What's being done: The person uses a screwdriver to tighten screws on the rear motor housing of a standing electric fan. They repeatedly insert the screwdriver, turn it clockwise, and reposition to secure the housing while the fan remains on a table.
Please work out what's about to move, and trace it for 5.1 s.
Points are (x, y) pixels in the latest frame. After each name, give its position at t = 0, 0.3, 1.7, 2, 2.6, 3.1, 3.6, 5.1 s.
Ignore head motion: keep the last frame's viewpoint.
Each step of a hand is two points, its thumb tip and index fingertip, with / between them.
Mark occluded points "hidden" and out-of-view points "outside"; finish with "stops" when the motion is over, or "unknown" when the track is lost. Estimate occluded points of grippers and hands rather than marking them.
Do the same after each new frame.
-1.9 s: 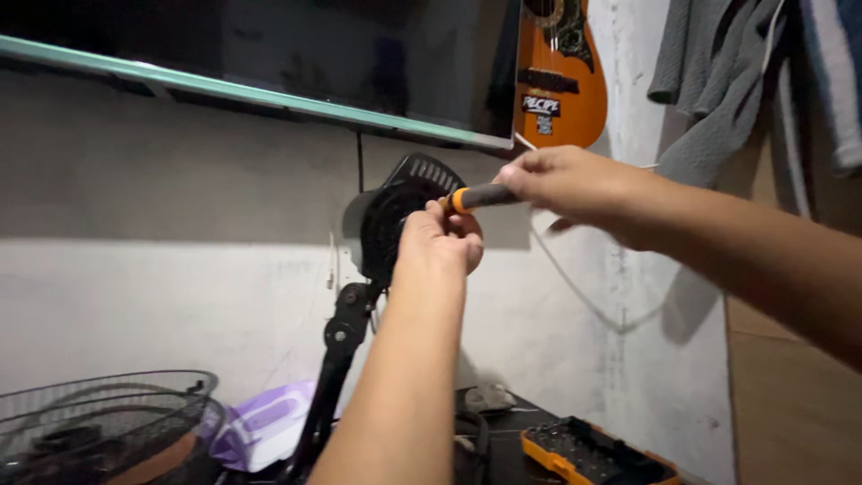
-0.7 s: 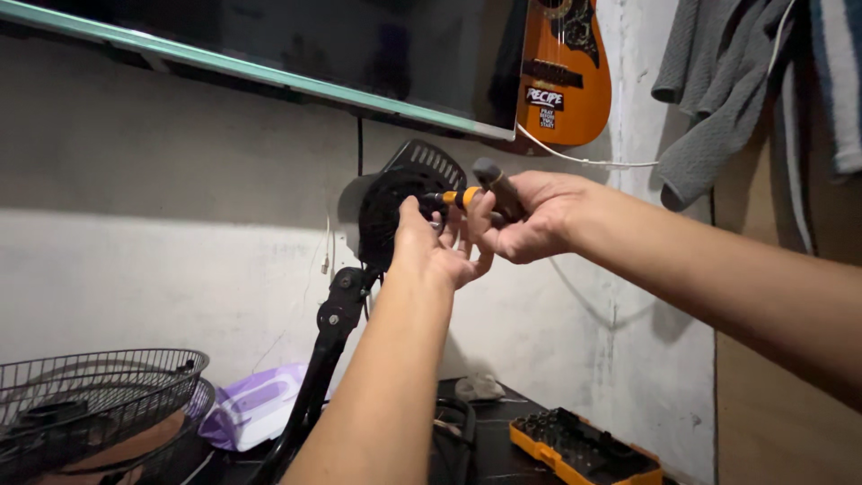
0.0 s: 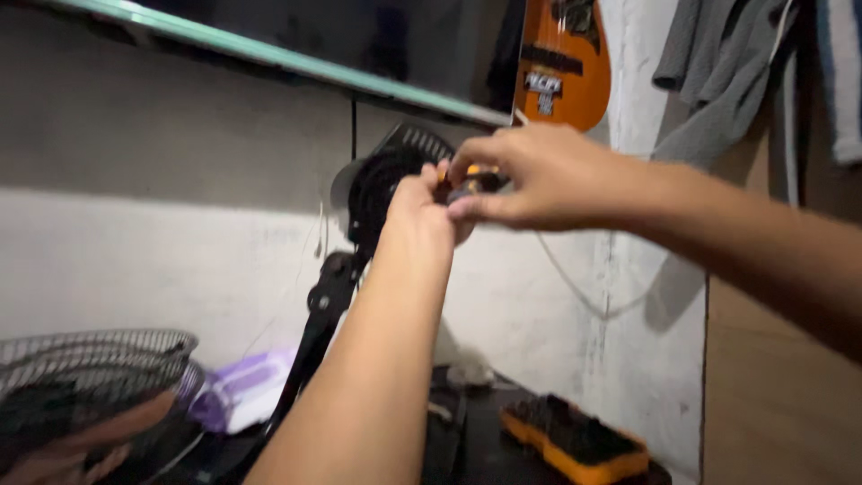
orange and gray T-handle screwdriver: (474, 175) (450, 190) (456, 170) (458, 170) (465, 182) (468, 187) (461, 187) (500, 192)
left hand: (421, 164)/(440, 161) (407, 170)/(444, 170) (398, 172)/(433, 184) (418, 170)/(437, 179) (404, 166)/(406, 185) (430, 129)/(407, 136) (433, 128)/(414, 141) (430, 129)/(416, 129)
right hand: (453, 216)/(455, 177) (460, 145)/(455, 189) (449, 155)/(454, 164) (460, 153)/(469, 153) (464, 165)/(468, 177) (459, 180)/(461, 193) (455, 171)/(459, 182) (487, 200)/(492, 181)

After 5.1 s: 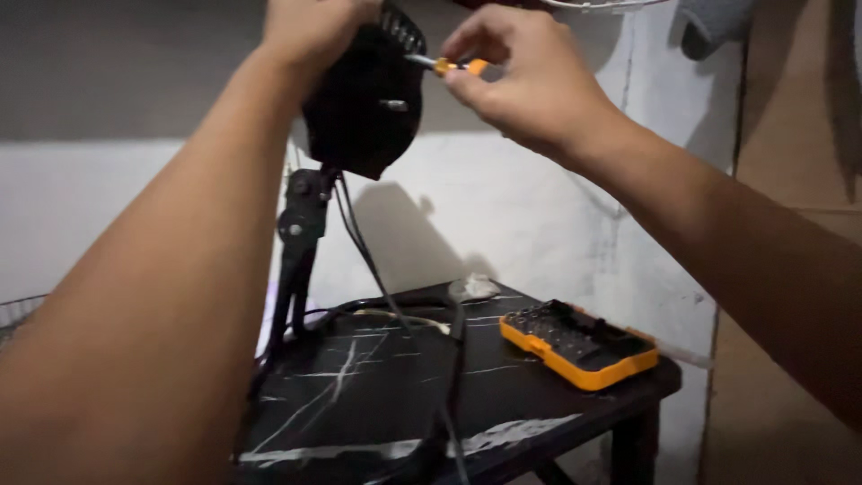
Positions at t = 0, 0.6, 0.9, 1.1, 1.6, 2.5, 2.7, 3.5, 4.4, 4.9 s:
orange and gray T-handle screwdriver: (465, 67) (427, 75) (429, 73) (431, 71) (419, 71) (449, 59) (448, 58) (449, 56) (437, 68) (446, 67)
left hand: (375, 2)/(362, 7) outside/(346, 21) outside/(359, 27) (340, 16)/(364, 46) (357, 36)/(367, 68) (395, 89)/(398, 55) (411, 89)/(404, 68) (393, 69)/(389, 36) (408, 60)/(441, 62) (406, 57)/(424, 71)
right hand: (448, 80)/(453, 54) (413, 83)/(411, 63) (415, 85)/(414, 64) (428, 84)/(422, 66) (426, 62)/(419, 60) (441, 37)/(438, 62) (441, 29)/(445, 59) (442, 36)/(450, 55) (431, 30)/(422, 75) (453, 49)/(461, 27)

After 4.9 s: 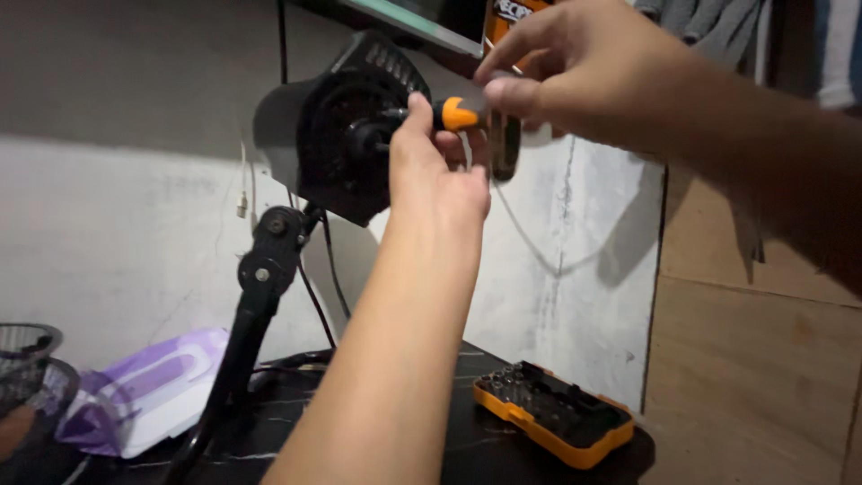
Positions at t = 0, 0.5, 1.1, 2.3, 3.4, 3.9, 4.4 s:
orange and gray T-handle screwdriver: (461, 115) (453, 120) (439, 95) (450, 117) (430, 119) (446, 122) (441, 133)
left hand: (411, 93)/(429, 112) (402, 89)/(423, 109) (395, 86)/(418, 104) (404, 89)/(421, 118) (360, 114)/(404, 131) (400, 110)/(412, 130) (389, 108)/(406, 121)
right hand: (490, 104)/(487, 80) (491, 108)/(496, 89) (481, 122)/(481, 97) (490, 142)/(500, 85) (428, 114)/(431, 126) (435, 100)/(430, 126) (469, 195)/(438, 110)

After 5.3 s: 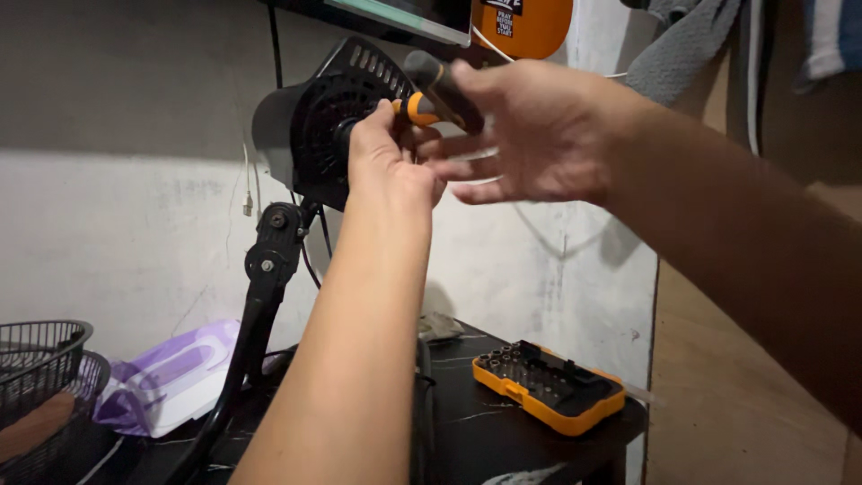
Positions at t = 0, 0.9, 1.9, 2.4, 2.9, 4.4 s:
left hand: (383, 100)/(402, 105) (372, 88)/(392, 105) (385, 80)/(417, 93) (379, 85)/(414, 85) (380, 98)/(411, 89) (379, 134)/(385, 132)
right hand: (455, 77)/(434, 117) (435, 111)/(440, 112) (437, 98)/(454, 149) (430, 91)/(459, 138) (419, 92)/(448, 136) (405, 127)/(407, 122)

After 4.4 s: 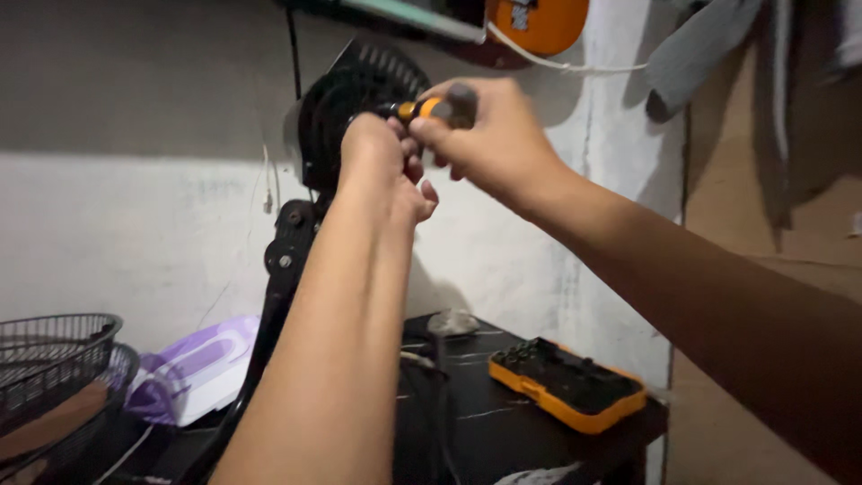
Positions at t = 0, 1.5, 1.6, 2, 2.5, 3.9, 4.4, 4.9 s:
orange and gray T-handle screwdriver: (431, 109) hidden (426, 133) (417, 130) (441, 131) (419, 112) (429, 123) (419, 96)
left hand: (390, 131)/(395, 129) (394, 123)/(392, 140) (400, 121)/(395, 138) (403, 128)/(426, 136) (410, 128)/(428, 141) (371, 131)/(393, 148) (394, 108)/(417, 114) (391, 87)/(404, 106)

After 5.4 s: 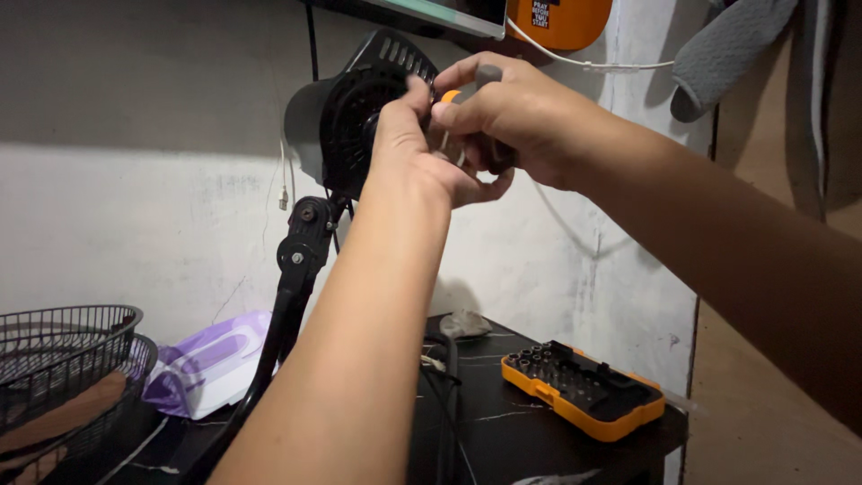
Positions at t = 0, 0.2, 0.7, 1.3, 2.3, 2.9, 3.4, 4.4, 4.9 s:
orange and gray T-handle screwdriver: (453, 98) (455, 101) (455, 101) (451, 97) (452, 102) (472, 118) (493, 184) (488, 223) (490, 206)
left hand: (417, 71)/(448, 93) (427, 67)/(460, 93) (419, 92)/(450, 97) (419, 88)/(442, 98) (422, 74)/(445, 85) (373, 146)/(418, 141) (392, 223)/(414, 210) (381, 180)/(390, 200) (362, 115)/(319, 134)
right hand: (444, 115)/(438, 89) (443, 115)/(444, 83) (446, 117)/(447, 84) (444, 116)/(443, 84) (443, 121)/(441, 86) (468, 126)/(472, 107) (493, 188)/(487, 176) (487, 224)/(482, 213) (487, 207)/(483, 194)

